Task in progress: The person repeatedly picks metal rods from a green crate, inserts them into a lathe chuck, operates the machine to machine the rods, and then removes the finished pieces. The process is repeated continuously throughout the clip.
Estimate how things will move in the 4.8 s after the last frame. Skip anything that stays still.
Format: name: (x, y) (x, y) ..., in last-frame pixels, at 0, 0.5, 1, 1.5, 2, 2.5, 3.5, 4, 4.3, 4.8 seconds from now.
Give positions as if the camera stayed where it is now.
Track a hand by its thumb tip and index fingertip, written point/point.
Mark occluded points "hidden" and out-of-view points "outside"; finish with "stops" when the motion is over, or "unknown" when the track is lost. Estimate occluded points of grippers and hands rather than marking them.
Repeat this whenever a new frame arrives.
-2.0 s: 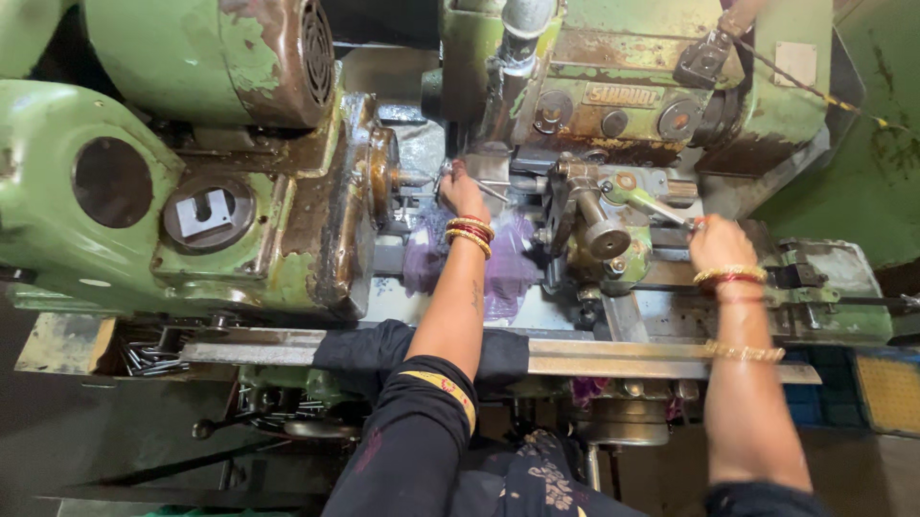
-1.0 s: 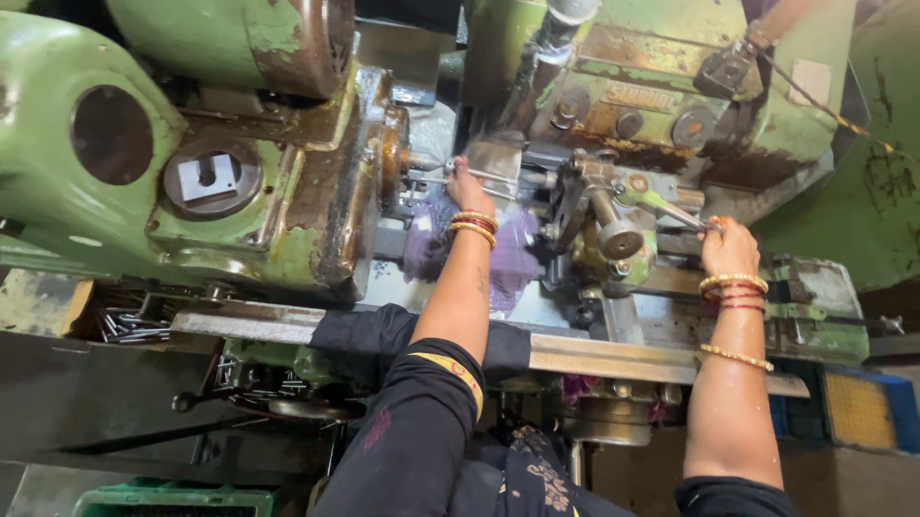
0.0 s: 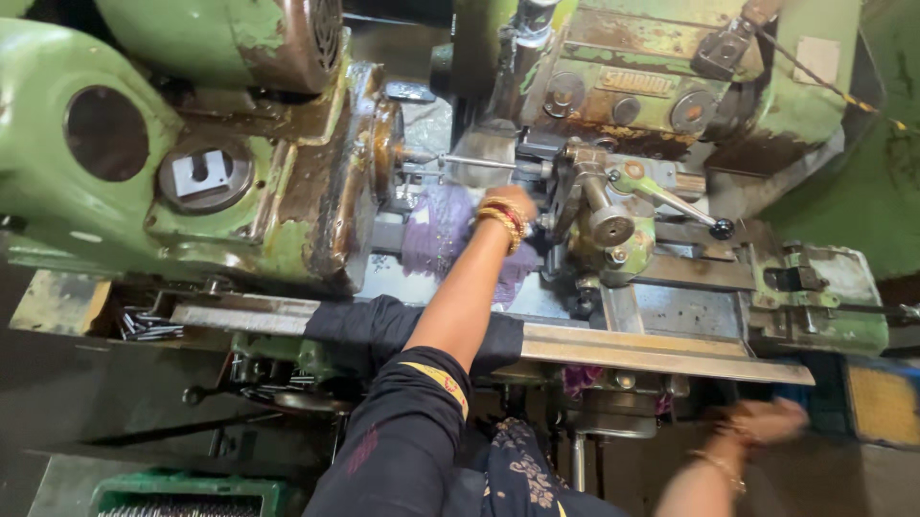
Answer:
steel rod: (351, 224) (242, 256) (213, 471) outside outside outside hidden hidden hidden hidden
steel rod: hidden hidden hidden hidden hidden hidden hidden hidden outside (227, 495)
metal lathe dog clamp: (341, 216) (254, 251) (242, 420) (201, 460) (192, 464) (279, 332) (325, 334) (333, 337) (299, 354) (222, 423)
left hand: (527, 202)/(519, 203) (259, 282)/(236, 259) (228, 430)/(202, 431) (199, 469)/(167, 461) (178, 474)/(148, 470) (202, 515)/(195, 505) outside outside outside (221, 446)/(207, 412)
right hand: (782, 387)/(783, 383) (622, 395)/(619, 393) (299, 399)/(303, 405) (225, 428)/(227, 439) (218, 440)/(220, 451) (293, 327)/(301, 336) (340, 331)/(348, 341) (346, 335)/(353, 347) (314, 356)/(320, 364) (255, 411)/(257, 424)

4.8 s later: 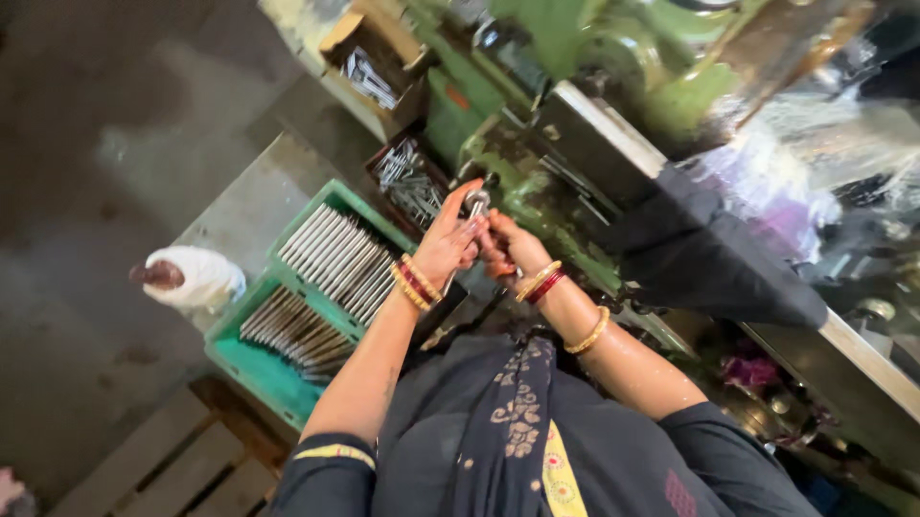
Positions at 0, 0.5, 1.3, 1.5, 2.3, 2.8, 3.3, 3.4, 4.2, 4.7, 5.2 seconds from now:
steel rod: (457, 261) (496, 224) (539, 237) (507, 256) (528, 280) (564, 283) (592, 282) (592, 282) (699, 268) (843, 188) (830, 134)
metal lathe dog clamp: (476, 204) (501, 221) (572, 252) (510, 254) (531, 279) (567, 281) (594, 280) (594, 280) (718, 296) (891, 127) (857, 128)
small metal key: hidden (514, 232) (578, 232) (579, 239) (698, 281) (790, 313) (820, 317) (825, 315) outside outside outside
left hand: (478, 222)/(476, 187) (529, 235)/(531, 215) (597, 250)/(564, 252) (544, 244)/(514, 256) (555, 268)/(530, 278) (592, 271)/(566, 278) (621, 272)/(593, 276) (622, 273)/(594, 276) (754, 291)/(719, 285) outside/(885, 162) (889, 122)/(870, 123)
right hand: (495, 212)/(491, 224) (527, 213)/(519, 234) (592, 227)/(571, 240) (579, 245)/(573, 242) (620, 280)/(612, 275) (776, 313)/(763, 308) (808, 316)/(794, 310) (813, 315)/(798, 310) outside/(912, 388) outside outside

